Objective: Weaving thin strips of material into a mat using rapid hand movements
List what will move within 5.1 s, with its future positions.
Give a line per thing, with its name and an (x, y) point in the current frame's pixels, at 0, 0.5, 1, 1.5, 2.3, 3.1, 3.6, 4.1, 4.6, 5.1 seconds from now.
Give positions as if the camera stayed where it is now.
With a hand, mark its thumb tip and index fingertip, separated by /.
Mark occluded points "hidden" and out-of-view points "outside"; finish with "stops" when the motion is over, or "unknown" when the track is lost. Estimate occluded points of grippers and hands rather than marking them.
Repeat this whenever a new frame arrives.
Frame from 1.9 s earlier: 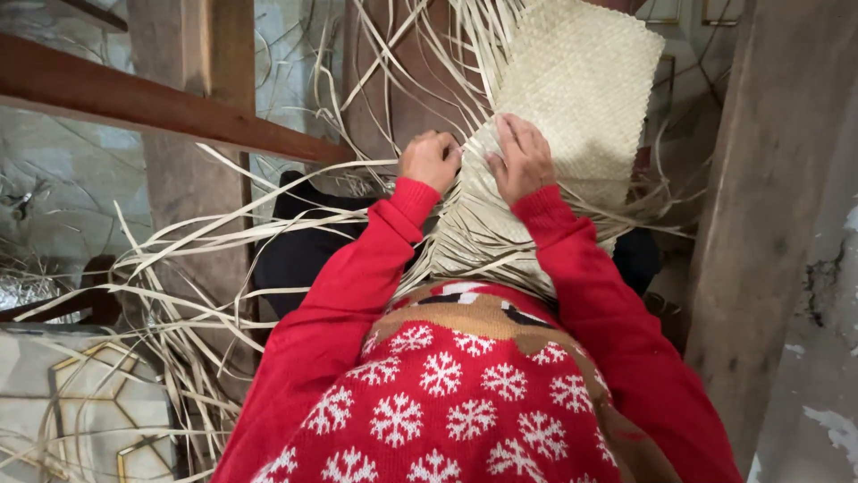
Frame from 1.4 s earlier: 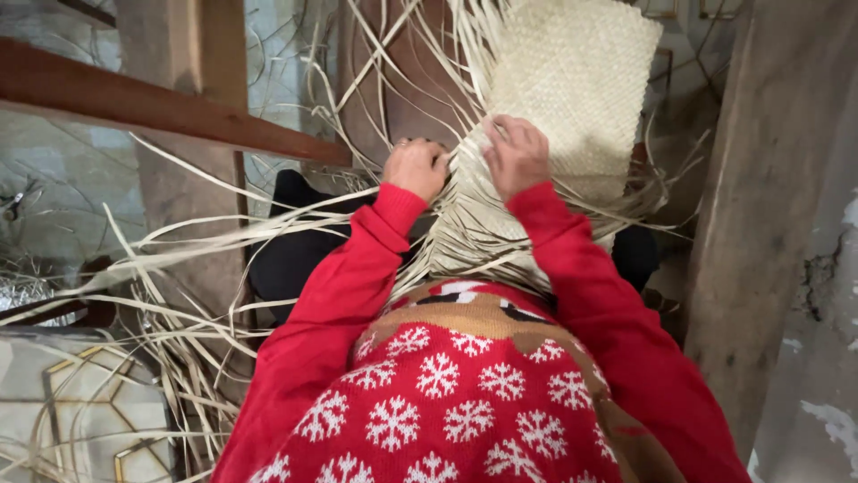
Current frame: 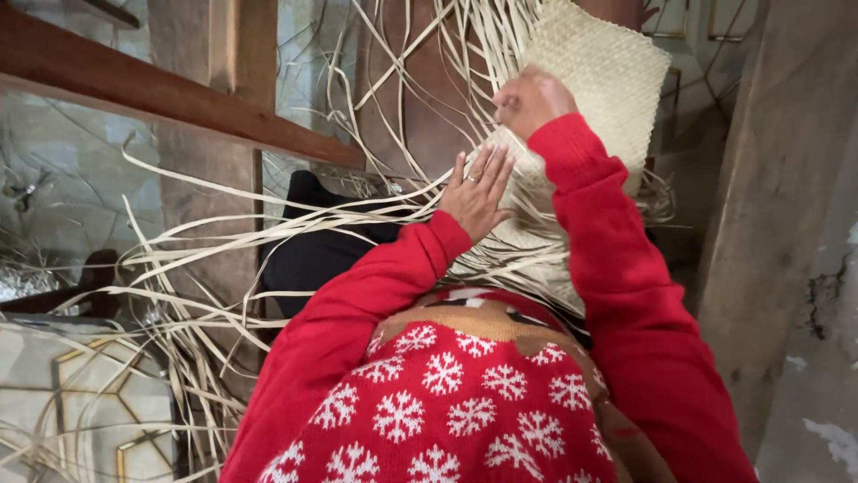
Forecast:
left hand: (516, 215)/(512, 157) (515, 218)/(512, 164) (482, 137)/(488, 120) (472, 150)/(473, 154) (390, 193)/(428, 158) (455, 159)/(450, 166) (468, 146)/(466, 151) (472, 147)/(470, 151) (473, 151)/(472, 159) (477, 158)/(478, 151)
right hand: (522, 117)/(501, 115) (415, 199)/(410, 194) (525, 108)/(512, 104) (500, 132)/(501, 129) (538, 111)/(527, 93) (522, 111)/(543, 75) (521, 109)/(543, 74) (512, 113)/(540, 77) (501, 126)/(497, 126) (492, 161)/(500, 153)

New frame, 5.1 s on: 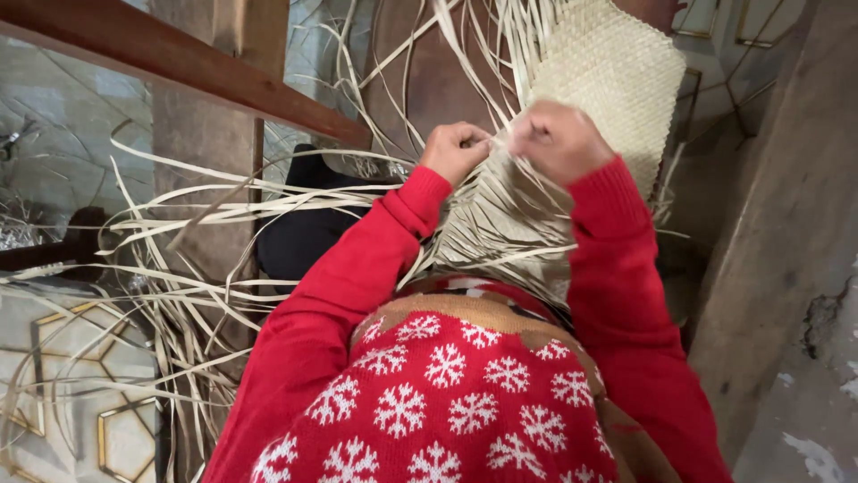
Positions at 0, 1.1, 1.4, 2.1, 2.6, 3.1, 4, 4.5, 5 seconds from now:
left hand: (488, 147)/(490, 139) (490, 142)/(495, 138) (503, 144)/(505, 143) (504, 147)/(499, 152) (506, 138)/(504, 131) (511, 139)/(507, 135) (512, 134)/(511, 125) (515, 134)/(511, 129) (524, 143)/(516, 143)
right hand: (506, 152)/(514, 145) (509, 160)/(520, 150) (511, 165)/(521, 156) (505, 120)/(513, 120) (511, 171)/(534, 156) (520, 125)/(520, 133) (534, 134)/(538, 119) (532, 161)/(556, 157) (520, 103)/(528, 92)

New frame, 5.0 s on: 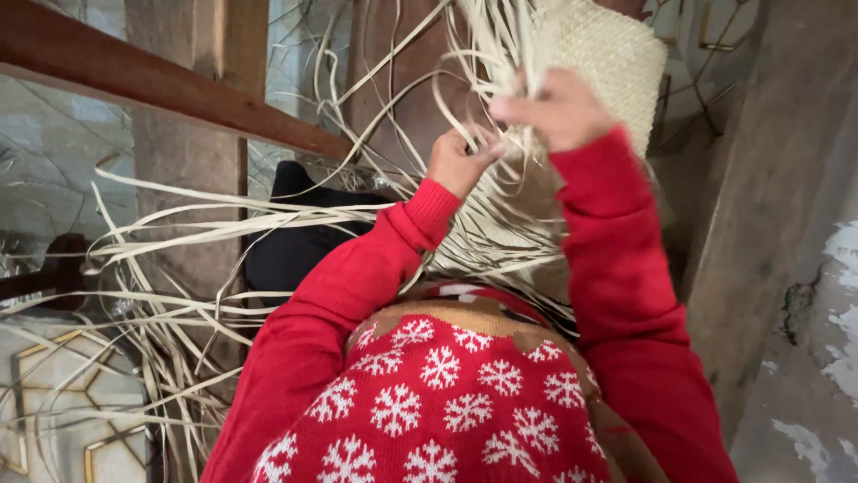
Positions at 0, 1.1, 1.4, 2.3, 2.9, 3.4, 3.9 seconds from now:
left hand: (503, 148)/(495, 149) (496, 142)/(497, 130) (496, 131)/(491, 123) (503, 140)/(494, 150) (493, 126)/(487, 117) (494, 125)/(489, 121) (499, 117)/(493, 117)
right hand: (495, 110)/(502, 99) (490, 114)/(491, 107) (501, 163)/(518, 160) (500, 117)/(506, 108) (496, 105)/(495, 92) (520, 99)/(519, 91) (580, 104)/(630, 92)

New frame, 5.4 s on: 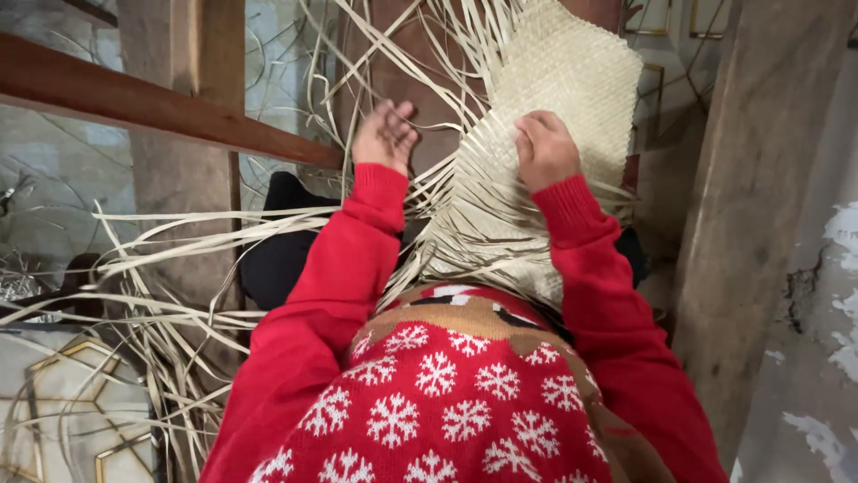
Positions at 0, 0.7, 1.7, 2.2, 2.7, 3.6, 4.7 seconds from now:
left hand: (389, 119)/(393, 103) (450, 152)/(441, 155) (457, 149)/(448, 150) (479, 166)/(483, 156) (478, 170)/(487, 151) (462, 116)/(474, 142) (341, 262)/(327, 273)
right hand: (522, 135)/(520, 128) (482, 149)/(485, 119) (486, 109)/(482, 105) (483, 108)/(485, 103) (481, 109)/(484, 110) (465, 119)/(470, 118) (494, 109)/(499, 111)

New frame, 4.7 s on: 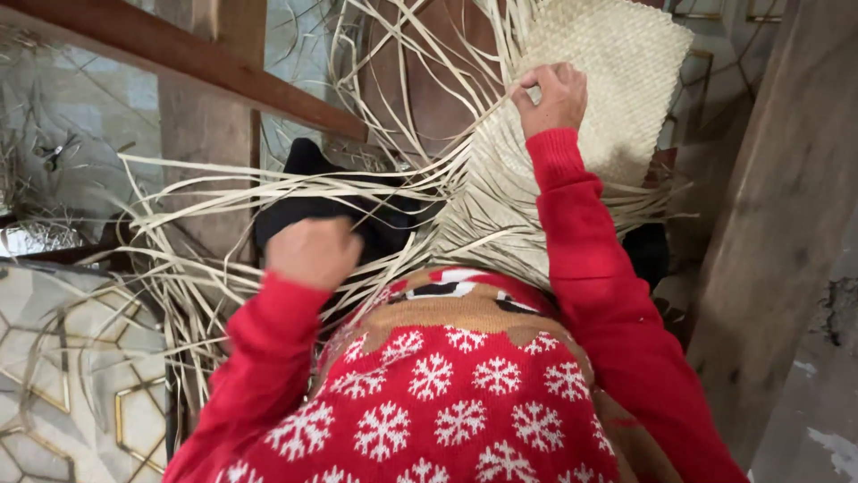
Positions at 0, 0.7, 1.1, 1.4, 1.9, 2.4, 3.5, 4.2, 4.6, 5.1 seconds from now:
left hand: (351, 234)/(337, 246) (480, 81)/(471, 85) outside outside (485, 126)/(468, 132) (449, 145)/(459, 149) (479, 132)/(478, 136) (489, 140)/(468, 156) (485, 144)/(486, 152) (487, 145)/(493, 146)
right hand: (521, 90)/(525, 92) (507, 99)/(526, 94) (511, 99)/(529, 94) (511, 96)/(528, 94) (516, 93)/(527, 93) (520, 94)/(528, 93) (477, 116)/(486, 119) (479, 106)/(483, 112) (500, 145)/(510, 147) (522, 136)/(535, 144)

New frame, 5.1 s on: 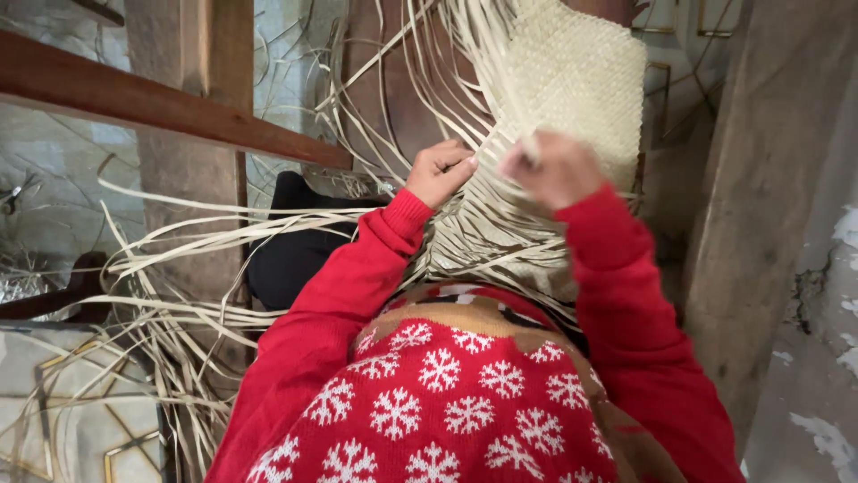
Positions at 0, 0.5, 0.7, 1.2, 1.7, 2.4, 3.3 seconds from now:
left hand: (473, 163)/(479, 164) (474, 160)/(482, 158) (474, 158)/(481, 156) (457, 149)/(461, 147) (451, 147)/(449, 155) (448, 150)/(452, 157) (441, 145)/(445, 151)
right hand: (508, 155)/(521, 162) (488, 179)/(501, 174) (488, 176)/(501, 177) (503, 129)/(513, 131) (495, 120)/(509, 79) (503, 119)/(509, 83) (472, 163)/(478, 160)

